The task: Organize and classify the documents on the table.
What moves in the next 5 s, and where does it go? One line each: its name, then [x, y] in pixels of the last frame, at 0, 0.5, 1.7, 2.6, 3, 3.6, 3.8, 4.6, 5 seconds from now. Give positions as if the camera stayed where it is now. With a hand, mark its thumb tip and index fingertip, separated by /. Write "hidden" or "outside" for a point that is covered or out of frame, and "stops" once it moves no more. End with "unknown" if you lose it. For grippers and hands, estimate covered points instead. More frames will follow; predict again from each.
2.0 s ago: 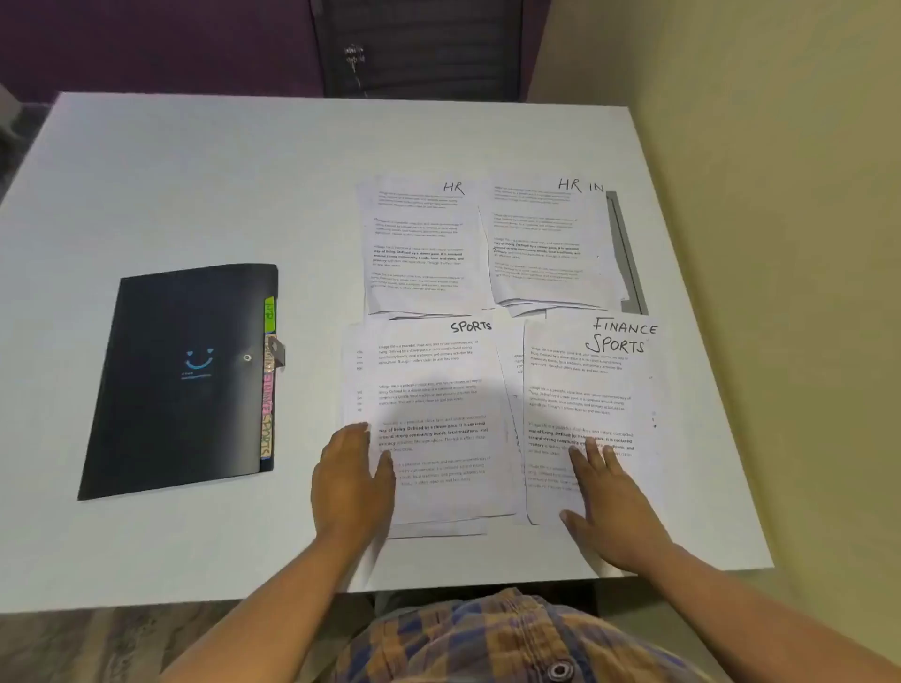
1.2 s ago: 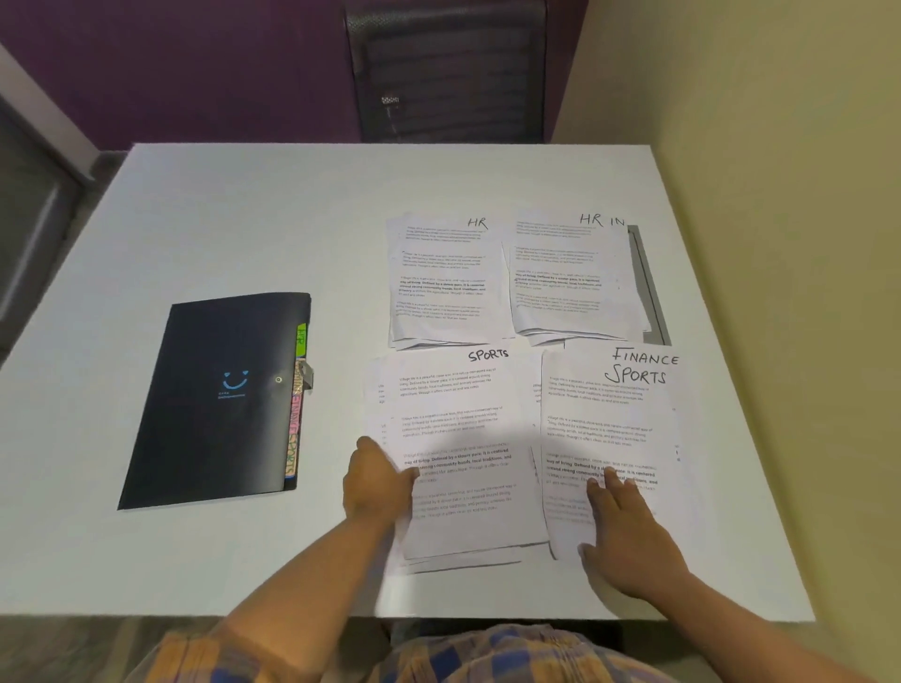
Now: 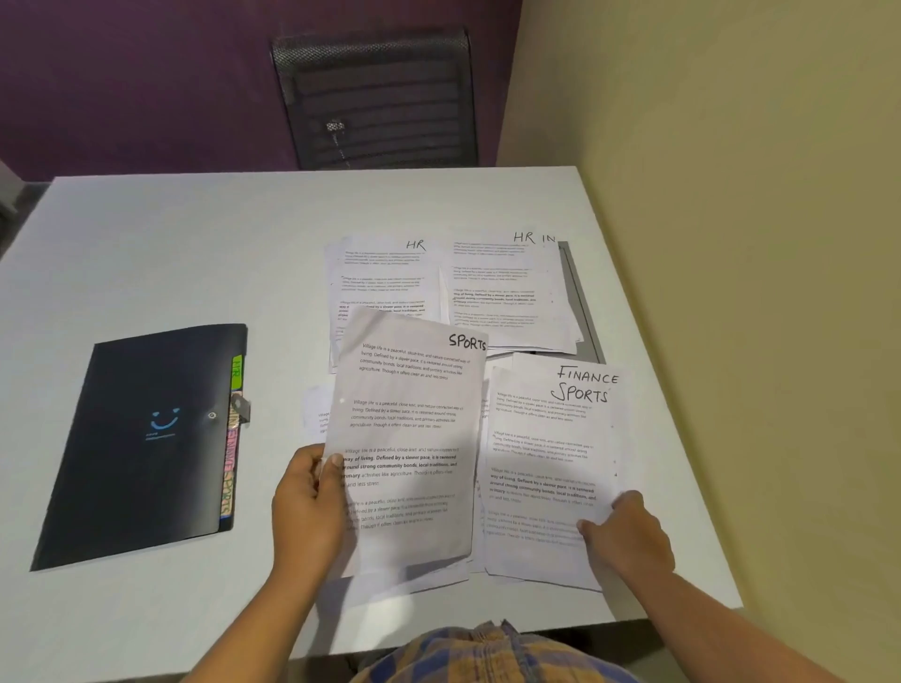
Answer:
sheet marked SPORTS in bold: [408, 444] [419, 440] [453, 322] [522, 323] hidden hidden hidden hidden hidden
sheet marked SPORTS in large letters: [552, 479] [554, 479] [482, 468] [520, 411] [507, 452] [490, 440] [507, 462] [525, 477] [529, 480]
paper stack marked FINANCE and HR: [401, 584] [401, 584] [401, 584] [401, 584] [401, 584] [401, 584] [401, 584] [379, 494] [381, 498]
left hand: [335, 454]/[344, 447] [350, 449]/[359, 444] [392, 443]/[404, 443] [416, 429]/[422, 430] [435, 451]/[443, 434] [424, 457]/[429, 446] [365, 475]/[347, 476] [351, 490]/[345, 500] [374, 506]/[341, 498]
right hand: [579, 523]/[613, 513] [582, 522]/[607, 521] [531, 481]/[520, 474] [546, 441]/[548, 427] [527, 464]/[541, 436] [542, 463]/[536, 462] [558, 468]/[549, 471] [578, 485]/[567, 483] [581, 489]/[571, 490]

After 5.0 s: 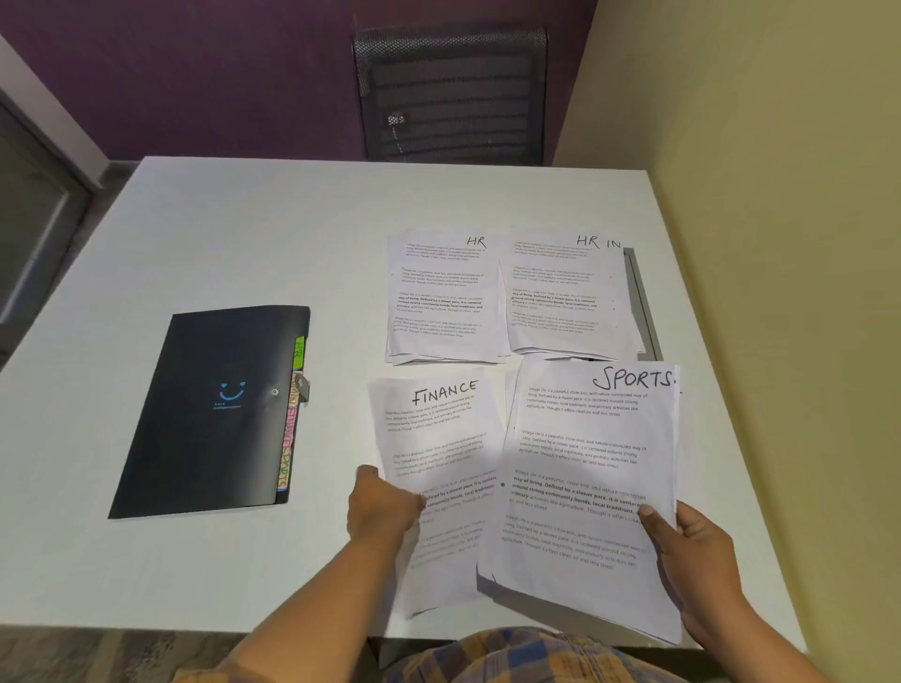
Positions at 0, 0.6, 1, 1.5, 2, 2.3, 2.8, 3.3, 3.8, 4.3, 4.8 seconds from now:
sheet marked SPORTS in large letters: [588, 490] [579, 491] [579, 490] [573, 484] [558, 463] [529, 437] [507, 438] stops
paper stack marked FINANCE and HR: [439, 490] [429, 494] [420, 487] [416, 487] [442, 408] stops
paper stack marked FINANCE and ADMIN: [676, 441] [676, 441] [676, 441] [676, 441] [676, 441] [676, 441] [646, 480] [659, 508] [662, 509] [658, 510] [655, 510]
left hand: [425, 496]/[392, 485] [403, 491]/[398, 470] [382, 471]/[386, 454] [358, 435]/[357, 450] [486, 447]/[491, 468] [457, 440]/[466, 442] [435, 445]/[446, 438] [437, 439]/[446, 428] stops
right hand: [642, 505]/[632, 505] [631, 503]/[623, 497] [632, 504]/[625, 493] [628, 498]/[617, 491] [612, 482]/[600, 473] [647, 484]/[644, 480] [643, 515]/[662, 523] [691, 573]/[676, 549] [676, 528]/[678, 525] [673, 529]/[678, 521] [694, 515]/[712, 512]

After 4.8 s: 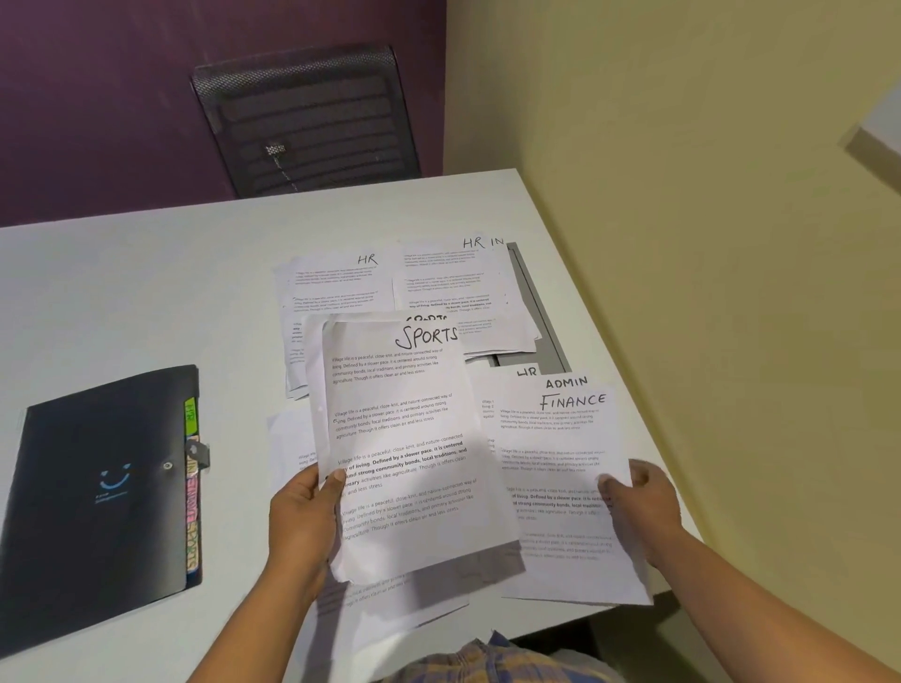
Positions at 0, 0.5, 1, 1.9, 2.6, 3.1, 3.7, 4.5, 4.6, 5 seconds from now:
sheet marked SPORTS in large letters: [414, 448] [450, 453] [447, 452] [430, 416] [391, 320] [392, 323] [398, 317] [393, 316] [395, 315] [406, 305]
paper stack marked HR and ADMIN: [462, 289] [462, 289] [462, 289] [462, 289] [481, 292] [477, 293] [486, 306] [482, 309] [482, 308] [483, 300]
left hand: [344, 472]/[348, 456] [373, 478]/[384, 466] [370, 478]/[377, 458] [338, 440]/[357, 444] [329, 361]/[343, 354] [326, 356]/[338, 347] [338, 351]/[346, 338] [332, 349]/[340, 337] [335, 348]/[342, 336] [345, 343]/[350, 330]
right hand: [603, 480]/[619, 472] [485, 454]/[481, 442] [478, 458]/[482, 436] [487, 413]/[485, 399] [516, 323]/[528, 329] [498, 335]/[522, 330] [513, 355]/[517, 348] [507, 347]/[512, 342] [510, 347]/[513, 343] [502, 344]/[514, 334]

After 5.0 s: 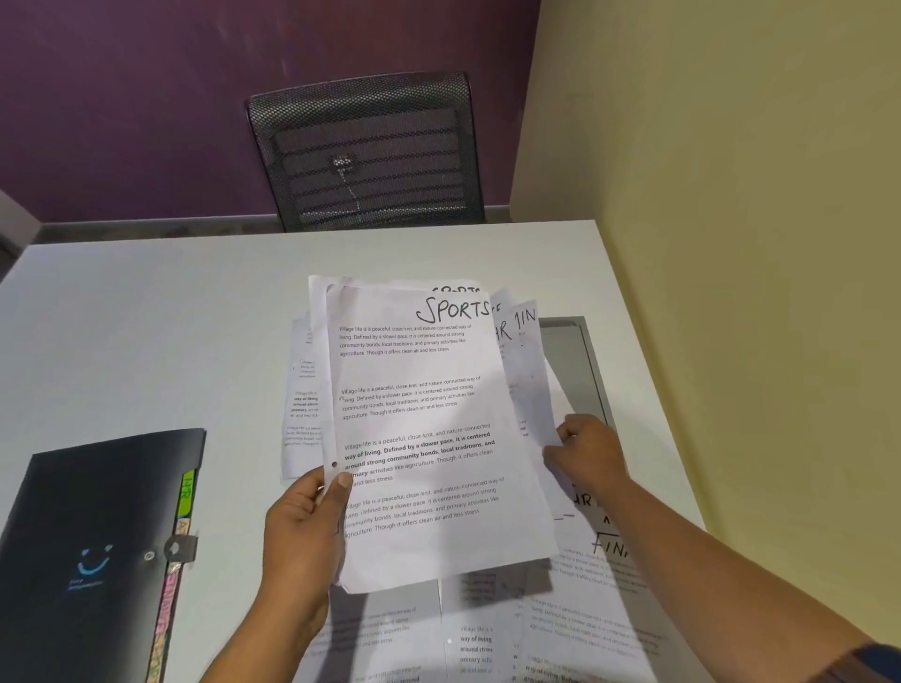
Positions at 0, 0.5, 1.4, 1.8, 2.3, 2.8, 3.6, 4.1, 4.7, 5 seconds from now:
sheet marked SPORTS in bold: hidden hidden hidden hidden hidden hidden [310, 372] [400, 439] hidden hidden
sheet marked SPORTS in large letters: [434, 430] [415, 431] [401, 435] [404, 438] [403, 460] [357, 494] hidden hidden hidden hidden
sheet marked SPORTS in thin letters: hidden hidden [484, 322] [571, 379] [639, 343] [520, 458] [345, 619] [369, 590] [377, 633] [388, 605]
paper stack marked HR and ADMIN: [535, 408] [543, 430] [531, 435] [524, 464] stops
left hand: [349, 476]/[358, 460] [334, 475]/[340, 460] [322, 479]/[328, 463] [320, 488]/[329, 472] [317, 508]/[327, 493] [309, 541]/[322, 526] [259, 612]/[272, 574] [266, 620]/[277, 566] [286, 603]/[297, 597] [311, 590]/[323, 596]
right hand: [553, 461]/[569, 457] [572, 466]/[565, 442] [551, 453]/[550, 449] [620, 417]/[612, 414] [733, 372]/[716, 366] [618, 538]/[608, 537] outside/[406, 630] [419, 598]/[430, 576] [418, 614]/[421, 604] [426, 598]/[428, 569]

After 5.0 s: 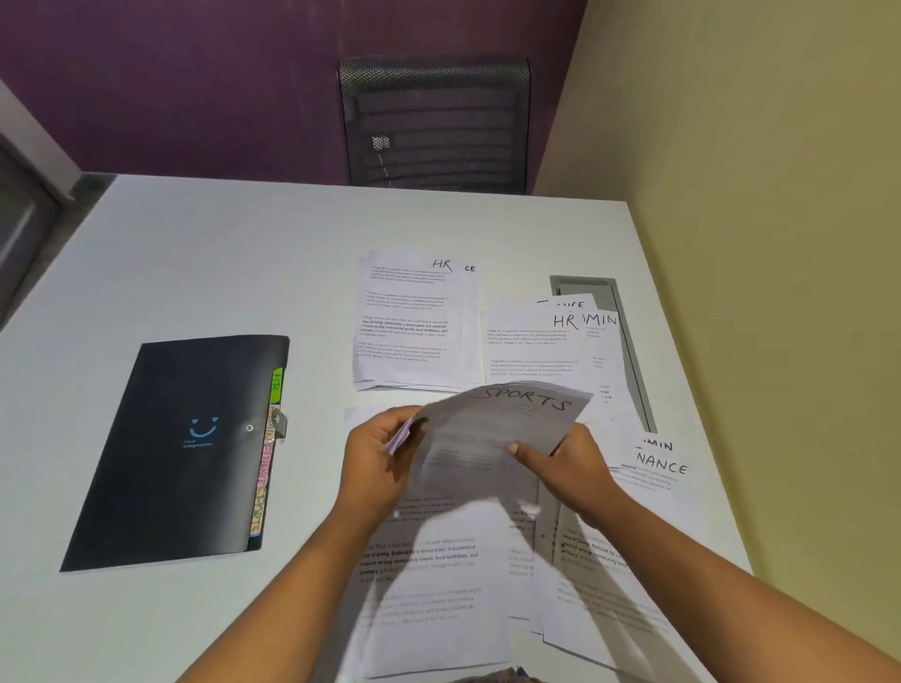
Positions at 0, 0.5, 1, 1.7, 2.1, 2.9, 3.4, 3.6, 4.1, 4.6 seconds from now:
sheet marked SPORTS in thin letters: [483, 439] [495, 387] [492, 380] [526, 369] stops
paper stack marked HR: [415, 321] [415, 321] [415, 321] [418, 305] [422, 305] [420, 308] [408, 303] [404, 307] [406, 294] [411, 290]
left hand: [426, 422]/[438, 424] [431, 411]/[438, 403] [445, 451]/[442, 406] [404, 352]/[358, 339] [391, 321]/[386, 338] [380, 346]/[373, 324] [390, 332]/[347, 333] [391, 349]/[338, 339] [357, 334]/[363, 325] [370, 342]/[374, 326]
right hand: [509, 442]/[512, 421] [549, 374]/[540, 366] [536, 393]/[529, 394] [557, 381]/[556, 383] stops

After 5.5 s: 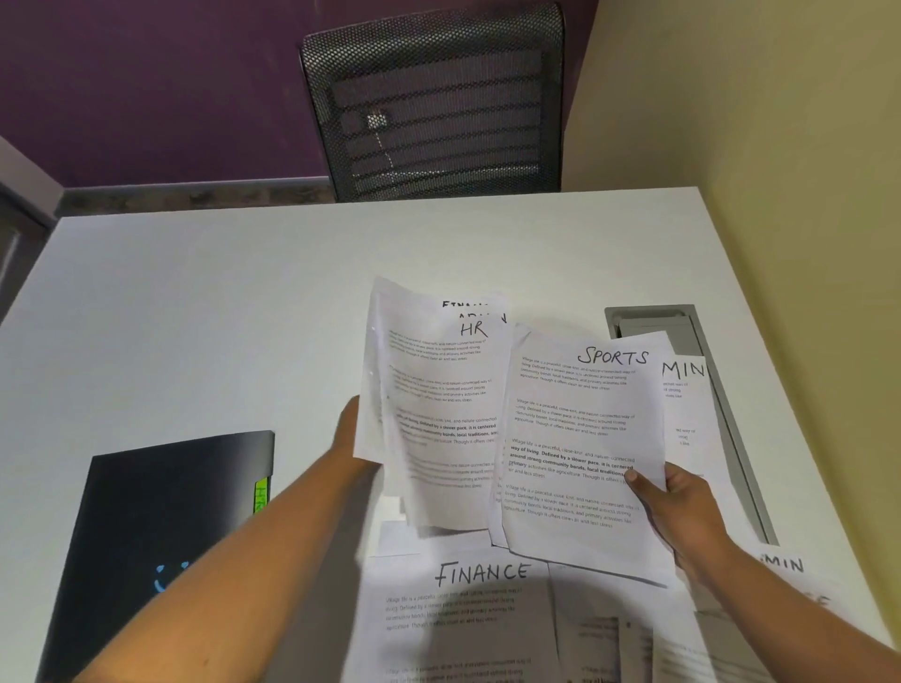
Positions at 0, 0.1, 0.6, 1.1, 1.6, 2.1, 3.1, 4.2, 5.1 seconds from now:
sheet marked SPORTS in bold: hidden hidden hidden hidden hidden [517, 444] [635, 637] [681, 545] hidden
sheet marked SPORTS in thin letters: [583, 451] [586, 453] [587, 449] [619, 523] [632, 550] [568, 521] hidden hidden hidden
creased sheet marked SPORTS: hidden [345, 409] [250, 385] [241, 432] [449, 632] outside outside outside outside
paper stack marked HR: [436, 415] [434, 417] [382, 510] stops
left hand: [375, 423]/[386, 415] [352, 424]/[357, 430] [189, 408]/[212, 414] [171, 471]/[190, 466] outside/[362, 673] outside outside outside/[456, 639] outside
right hand: [627, 472]/[626, 464] [629, 472]/[626, 465] [636, 465]/[631, 458] [686, 557]/[676, 552] [632, 601]/[620, 578] outside outside outside outside/[607, 666]

